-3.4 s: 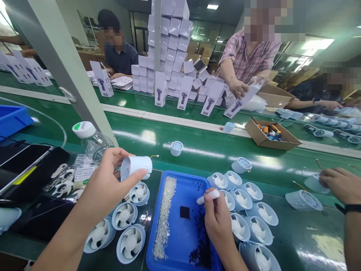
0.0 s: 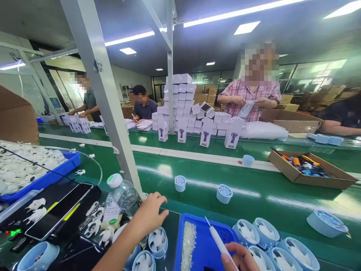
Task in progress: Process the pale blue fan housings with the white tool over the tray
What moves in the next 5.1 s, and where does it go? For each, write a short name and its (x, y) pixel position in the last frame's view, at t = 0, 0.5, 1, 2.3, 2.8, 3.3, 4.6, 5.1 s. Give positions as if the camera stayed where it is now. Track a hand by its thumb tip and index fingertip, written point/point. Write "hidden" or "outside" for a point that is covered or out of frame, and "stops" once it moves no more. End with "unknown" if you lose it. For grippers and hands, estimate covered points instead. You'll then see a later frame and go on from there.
white pen-shaped screwdriver: hidden hidden (225, 244) (222, 246) (219, 241) (236, 260) hidden hidden
pale blue fan housing: (157, 242) (158, 244) (161, 238) (143, 222) (144, 223) (151, 227) (171, 243) (163, 256)
left hand: (168, 210)/(167, 205) (158, 239)/(162, 236) (162, 243)/(166, 241) (134, 213)/(137, 204) (138, 215)/(138, 207) (146, 217)/(148, 208) (167, 226)/(170, 223) (173, 229)/(172, 244)

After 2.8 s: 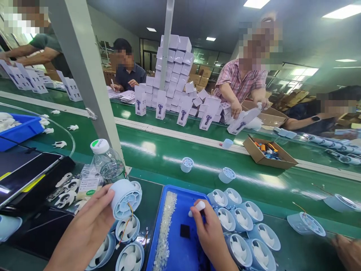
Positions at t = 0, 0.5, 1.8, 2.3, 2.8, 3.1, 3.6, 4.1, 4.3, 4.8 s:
white pen-shaped screwdriver: (197, 209) (209, 221) hidden hidden hidden (200, 204) (195, 203) (195, 205) (196, 205) (202, 211)
pale blue fan housing: (125, 199) (135, 202) (161, 219) (158, 241) hidden (180, 165) (178, 170) stops
pale blue fan housing: (136, 187) (136, 187) (136, 187) (136, 187) (136, 187) (136, 187) (142, 196) (148, 194) (149, 197) (140, 205)
left hand: (118, 191)/(118, 182) (128, 192)/(130, 183) (151, 199)/(155, 197) (160, 203)/(156, 216) (176, 218)/(174, 208) (177, 168)/(173, 160) (142, 192)/(138, 189) (145, 191)/(140, 199) (147, 190)/(136, 203) (139, 194)/(133, 201)
right hand: (196, 209)/(194, 214) (210, 220)/(205, 217) unknown

